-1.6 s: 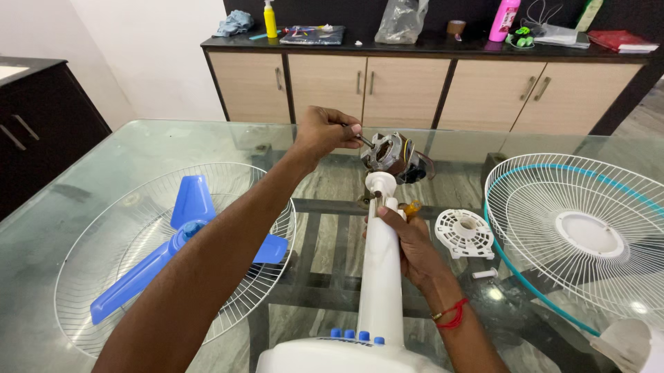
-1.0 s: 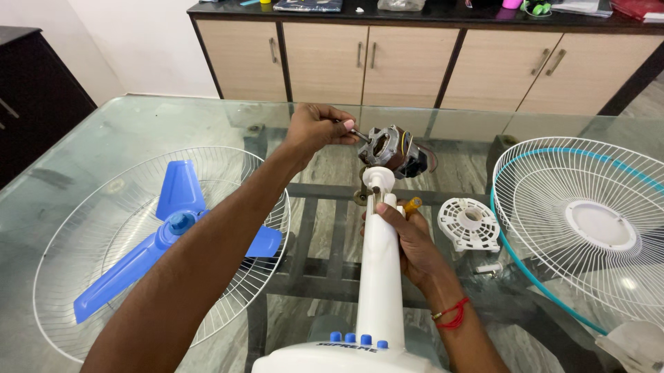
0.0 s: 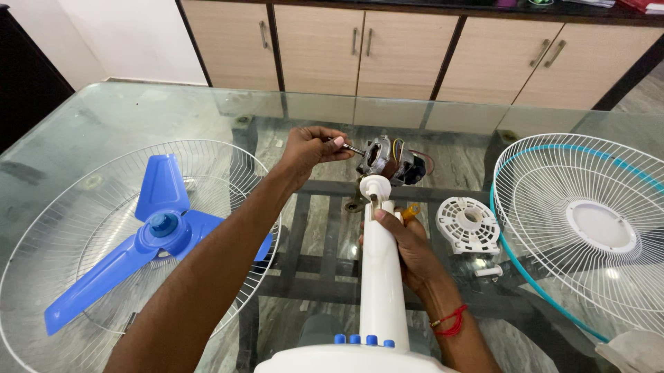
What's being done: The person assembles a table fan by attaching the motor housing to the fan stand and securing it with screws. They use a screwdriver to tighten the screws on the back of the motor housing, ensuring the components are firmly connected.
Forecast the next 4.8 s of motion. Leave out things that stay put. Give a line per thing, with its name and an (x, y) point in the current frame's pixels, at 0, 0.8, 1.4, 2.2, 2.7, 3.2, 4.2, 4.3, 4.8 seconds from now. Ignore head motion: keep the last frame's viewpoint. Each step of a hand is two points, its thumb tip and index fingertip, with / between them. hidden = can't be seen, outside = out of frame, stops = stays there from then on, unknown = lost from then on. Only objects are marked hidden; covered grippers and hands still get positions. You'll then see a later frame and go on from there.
white table fan stand with black-bottomed base and exposed motor: (382, 282) (383, 282) (383, 281) (390, 286) (395, 285) (398, 297) (407, 306) (401, 305) (396, 302)
yellow-handled screwdriver: (408, 213) (402, 214) (402, 216) (433, 222) (511, 223) (581, 269) (533, 341) (524, 343) (504, 327)
left hand: (340, 139)/(343, 139) (337, 149)/(339, 150) (335, 161)/(336, 162) (340, 179)/(335, 180) (340, 180)/(335, 177) (333, 181)/(320, 164) (340, 344)/(339, 315) (335, 333)/(333, 307) (332, 322)/(339, 294)
right hand: (379, 213)/(368, 221) (376, 213)/(365, 226) (373, 215)/(366, 228) (406, 228)/(424, 228) (461, 200)/(489, 207) (510, 239)/(529, 243) (481, 331)/(487, 292) (468, 331)/(472, 278) (455, 320)/(454, 279)

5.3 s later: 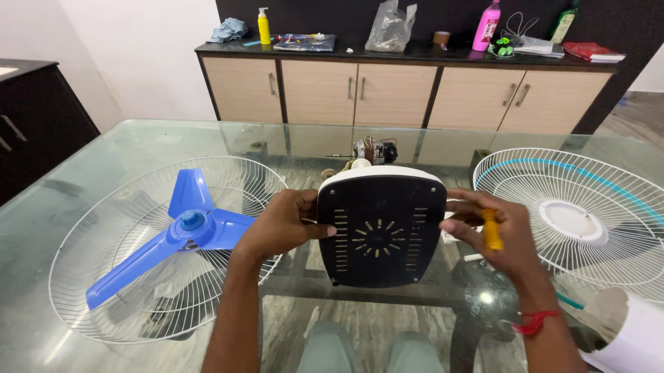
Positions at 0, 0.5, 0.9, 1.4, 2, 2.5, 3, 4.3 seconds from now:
white table fan stand with black-bottomed base and exposed motor: (380, 225) (382, 225) (390, 231) (399, 230) stops
yellow-handled screwdriver: (490, 226) (554, 199) (521, 189) (493, 203) (401, 254) (392, 256) (385, 249) (388, 252)
left hand: (334, 235)/(335, 208) (341, 197)/(342, 167) (354, 203)/(352, 172) (359, 211)/(364, 178) (357, 221)/(366, 184) (350, 222)/(366, 183) (346, 223)/(365, 185) (355, 212)/(360, 198)
right hand: (442, 226)/(447, 191) (512, 175)/(532, 171) (532, 176)/(507, 172) (495, 197)/(495, 186) (381, 249)/(410, 244) (369, 243)/(399, 244) (360, 245)/(390, 247) (371, 240)/(396, 251)

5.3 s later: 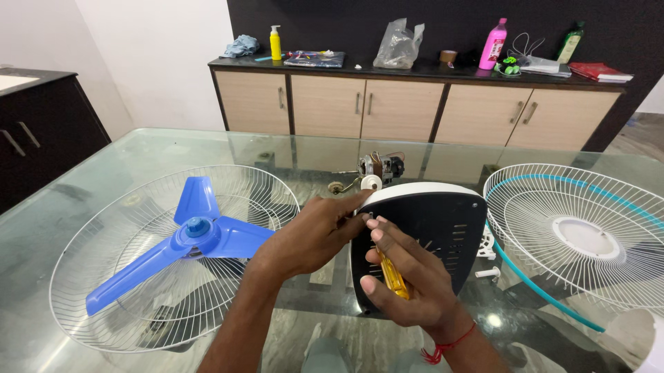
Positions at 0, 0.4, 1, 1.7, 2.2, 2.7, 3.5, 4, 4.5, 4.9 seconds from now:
yellow-handled screwdriver: (388, 265) (392, 261) (388, 265) (390, 259) (389, 266) (396, 254) (384, 253) (390, 258) (386, 264) (386, 275)
left hand: (365, 218)/(376, 190) (369, 226)/(380, 193) (361, 225)/(374, 187) (368, 227)/(379, 197) (360, 224)/(374, 189) (368, 225)/(375, 197) (368, 225)/(373, 196) (371, 225)/(375, 195) (366, 228)/(375, 194) (359, 234)/(373, 195)
right hand: (366, 265)/(361, 269) (380, 278)/(394, 234) (368, 267)/(367, 273) (376, 264)/(374, 260) (363, 262)/(365, 263) (375, 265)/(400, 263) (369, 254)/(379, 259) (373, 254)/(382, 266) (372, 259)/(383, 242) (380, 266)/(373, 240)

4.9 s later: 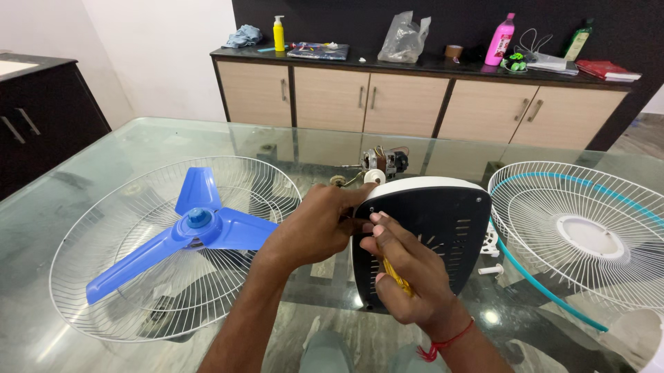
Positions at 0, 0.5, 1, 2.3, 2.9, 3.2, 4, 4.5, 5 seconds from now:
yellow-handled screwdriver: (392, 268) (397, 255) (390, 258) (386, 262) (391, 265) (399, 253) (390, 263) (384, 261) (393, 271)
right hand: (386, 259)/(380, 233) (374, 260)/(386, 264) (375, 253)/(372, 255) (374, 275)/(390, 248) (372, 264)/(373, 272) (372, 255)/(392, 263) (363, 259)/(363, 261) (363, 261)/(362, 264) (367, 266)/(372, 267)

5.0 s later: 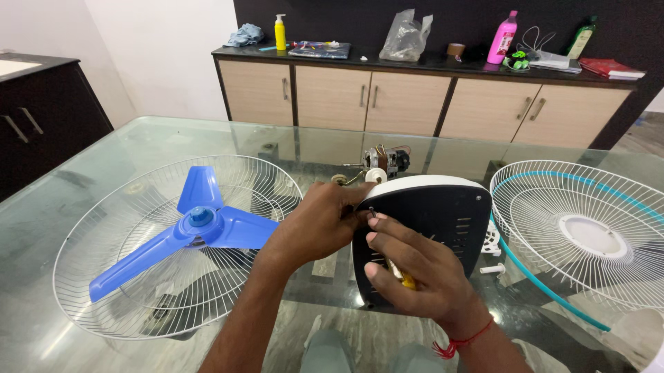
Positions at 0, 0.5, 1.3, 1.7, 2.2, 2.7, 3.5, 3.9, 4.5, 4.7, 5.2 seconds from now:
yellow-handled screwdriver: (394, 268) (393, 253) (391, 253) (384, 254) (396, 249) (389, 256) (392, 252) (402, 249) (388, 257) (386, 263) (391, 253)
right hand: (368, 264)/(374, 265) (373, 256)/(386, 258) (377, 270)/(394, 244) (390, 283)/(391, 242) (375, 260)/(394, 266) (378, 274)/(388, 245) (380, 273)/(395, 241) (380, 254)/(385, 257) (371, 268)/(364, 267) (363, 275)/(358, 267) (371, 272)/(371, 259)

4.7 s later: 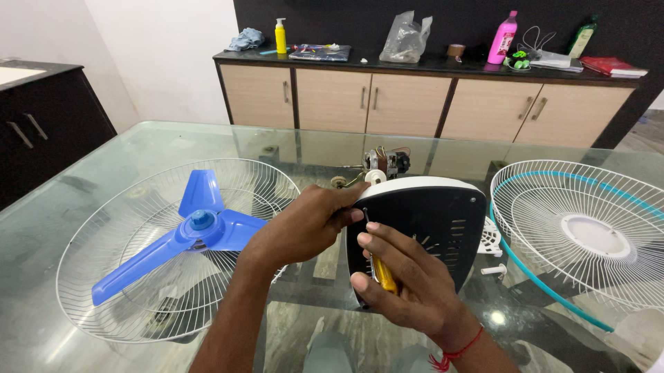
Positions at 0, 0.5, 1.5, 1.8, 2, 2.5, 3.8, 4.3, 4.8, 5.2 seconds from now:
yellow-handled screwdriver: (381, 264) (386, 254) (382, 259) (384, 263) (389, 257) (385, 258) (395, 252) (383, 256) (397, 249) (388, 253)
right hand: (358, 276)/(352, 268) (366, 273)/(366, 261) (365, 277)/(359, 267) (364, 273)/(355, 270) (371, 270)/(369, 266) (360, 283)/(361, 259) (373, 261)/(388, 258) (359, 276)/(351, 269) (377, 256)/(383, 257) (373, 277)/(370, 252)

